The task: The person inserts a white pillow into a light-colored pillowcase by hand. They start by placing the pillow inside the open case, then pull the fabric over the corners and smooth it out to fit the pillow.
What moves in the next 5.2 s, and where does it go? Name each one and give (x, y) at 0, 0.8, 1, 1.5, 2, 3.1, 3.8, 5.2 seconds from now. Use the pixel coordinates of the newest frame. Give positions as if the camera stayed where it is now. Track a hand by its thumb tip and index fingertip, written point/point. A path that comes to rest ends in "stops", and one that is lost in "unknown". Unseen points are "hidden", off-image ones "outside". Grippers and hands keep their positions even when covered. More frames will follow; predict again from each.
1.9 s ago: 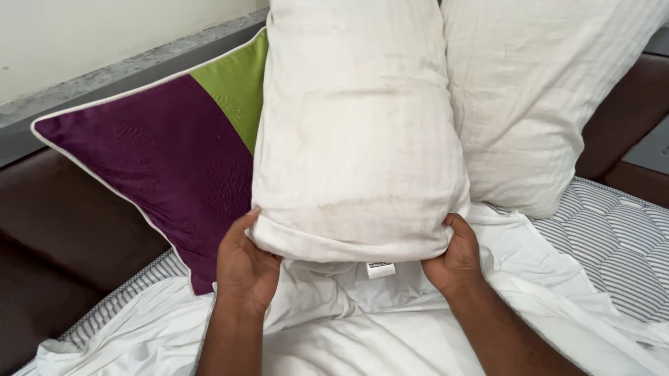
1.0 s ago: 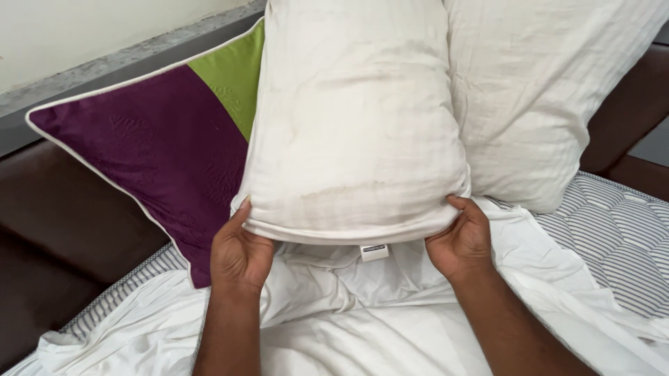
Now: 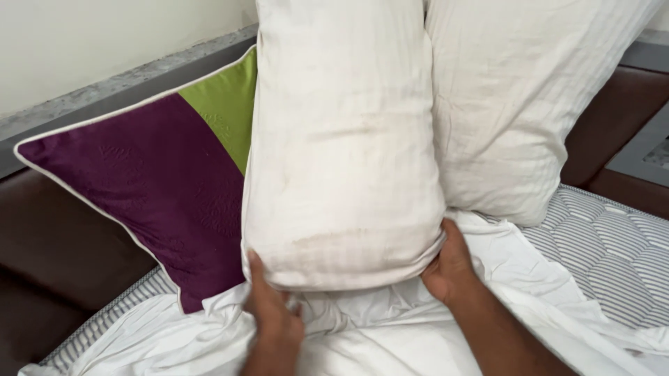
white pillow in pillowcase: (343, 136) (341, 137) (341, 138) (348, 131) (342, 142) (340, 147) (341, 149) (341, 161)
left hand: (251, 250)/(265, 273) (293, 238)/(296, 254) (293, 239)/(297, 253) (291, 236)/(304, 243) (258, 231)/(283, 233) (267, 228)/(269, 238) (193, 254)/(221, 250) (304, 248)/(252, 220)
right hand: (442, 218)/(419, 214) (439, 216)/(430, 231) (438, 222)/(423, 225) (473, 201)/(451, 193) (419, 229)/(403, 230) (401, 204)/(412, 213) (407, 206)/(417, 218) (391, 223)/(424, 206)

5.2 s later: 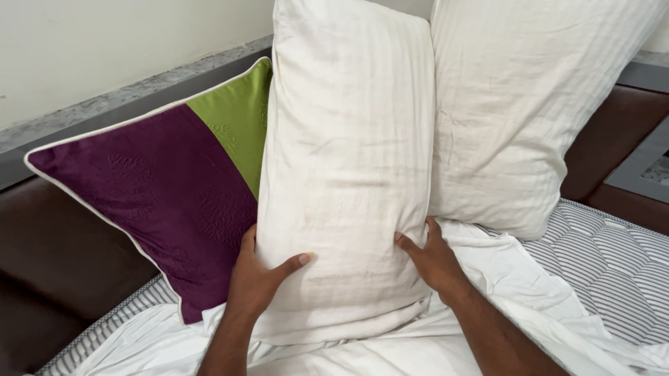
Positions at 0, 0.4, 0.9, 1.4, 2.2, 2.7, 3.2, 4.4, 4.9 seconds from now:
white pillow in pillowcase: (348, 172) (348, 174) (355, 173) (393, 148) (427, 199) (422, 198) (427, 200) (373, 221) (385, 236)
left hand: (310, 258)/(258, 228) (327, 257)/(289, 225) (334, 257)/(319, 231) (336, 276)/(363, 252) (300, 263)/(281, 259) (301, 257)/(288, 287) (326, 258)/(295, 257) (197, 173)/(210, 196) (190, 153)/(198, 158)
right hand: (396, 235)/(428, 218) (368, 246)/(416, 217) (380, 235)/(404, 219) (394, 227)/(420, 184) (540, 195)/(516, 190) (484, 182)/(520, 172) (485, 230)/(496, 216) (520, 174)/(546, 154) (568, 77)/(569, 86)

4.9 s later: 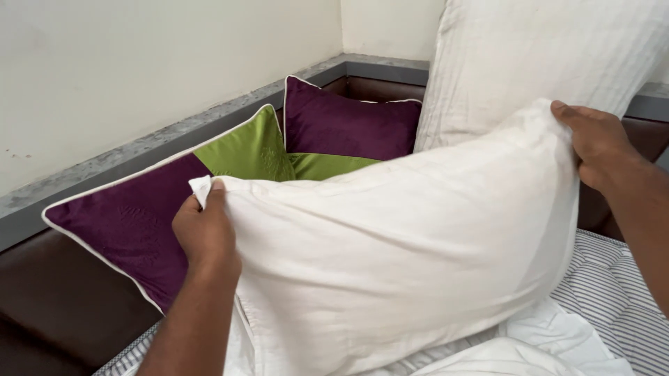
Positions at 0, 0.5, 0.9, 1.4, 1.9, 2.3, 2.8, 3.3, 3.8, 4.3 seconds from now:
left hand: (218, 185)/(224, 190) (185, 162)/(190, 169) (210, 180)/(217, 195) (306, 343)/(280, 326) (258, 345)/(237, 349) (265, 357)/(250, 356) (271, 288)/(258, 291) (257, 279)/(250, 293) (260, 278)/(247, 280) (301, 291)/(234, 253)
right hand: (554, 107)/(556, 113) (605, 123)/(615, 128) (583, 173)/(607, 171) (574, 308)/(575, 284) (559, 325)/(568, 328) (567, 304)/(590, 293) (428, 243)/(447, 227) (389, 304)/(410, 300) (446, 274)/(445, 288) (450, 257)/(450, 269)

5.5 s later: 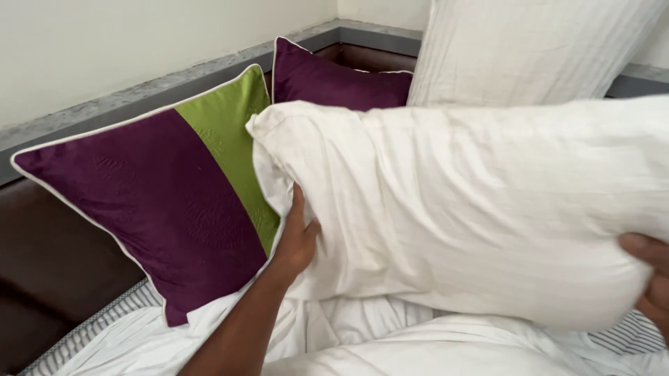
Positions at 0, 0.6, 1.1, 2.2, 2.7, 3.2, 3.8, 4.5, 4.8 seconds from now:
white pillow in pillowcase: (470, 209) (381, 284) (377, 313) (379, 265) (374, 293) (398, 335) (392, 342) (375, 300) (382, 298)
left hand: (315, 222)/(295, 185) (288, 195)/(294, 192) (363, 183)/(331, 152) (313, 229)/(275, 219) (316, 239)/(291, 236) (329, 243)/(303, 246) (318, 244)/(299, 216) (363, 237)/(349, 211) (370, 238)/(337, 209)
right hand: (602, 240)/(604, 211) (639, 304)/(618, 253) (383, 234)/(362, 193) (428, 216)/(463, 187) (431, 237)/(448, 225) (448, 261)/(455, 251) (422, 228)/(428, 204) (345, 228)/(347, 208) (369, 228)/(377, 208)

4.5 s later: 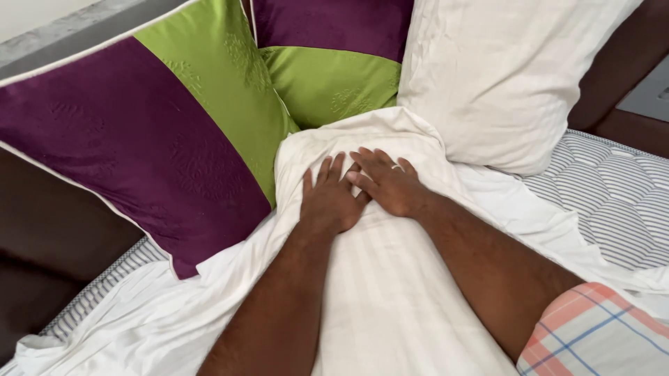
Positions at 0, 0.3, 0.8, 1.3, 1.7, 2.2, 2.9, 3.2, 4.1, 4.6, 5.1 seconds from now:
white pillow in pillowcase: (387, 256) (394, 253) (393, 251) (388, 237) (409, 207) (406, 196) (374, 226) (356, 221) (394, 240) (402, 251) (394, 229)
left hand: (372, 190)/(356, 161) (380, 190)/(342, 159) (364, 182)/(316, 163) (325, 213)/(283, 207) (358, 135)/(331, 107) (427, 114)/(420, 101) (227, 253)/(195, 212) (224, 274)/(208, 227) (313, 203)/(293, 174) (303, 207)/(291, 205) (283, 186)/(247, 210)
right hand: (351, 181)/(353, 158) (378, 179)/(387, 155) (411, 174)/(434, 157) (427, 178)/(463, 172) (493, 142)/(490, 166) unknown

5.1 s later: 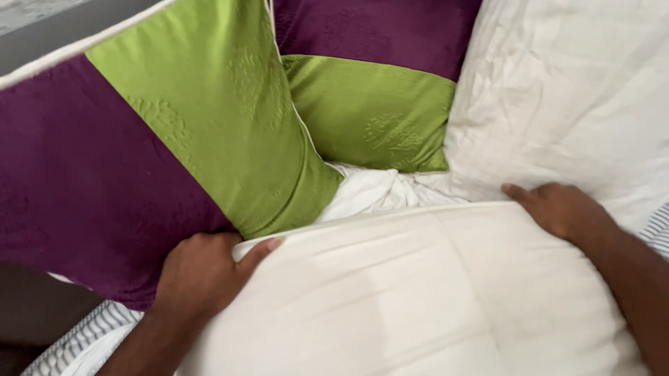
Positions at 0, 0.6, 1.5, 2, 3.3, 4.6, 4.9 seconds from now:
white pillow in pillowcase: (408, 308) (391, 332) (386, 249) stops
purple and green cushion: (136, 157) (136, 157) (136, 157) (136, 157) (88, 135) (319, 288) (330, 257)
left hand: (277, 249)/(231, 267) (243, 250)/(227, 252) (364, 347)/(348, 291) (352, 330)/(292, 266) outside (168, 285)/(157, 253) (175, 251)/(90, 235)
right hand: (504, 192)/(532, 212) (495, 211)/(509, 199) (319, 359)/(337, 282) (407, 279)/(443, 228) (102, 79)/outside (447, 245)/(458, 287) (479, 212)/(481, 216)

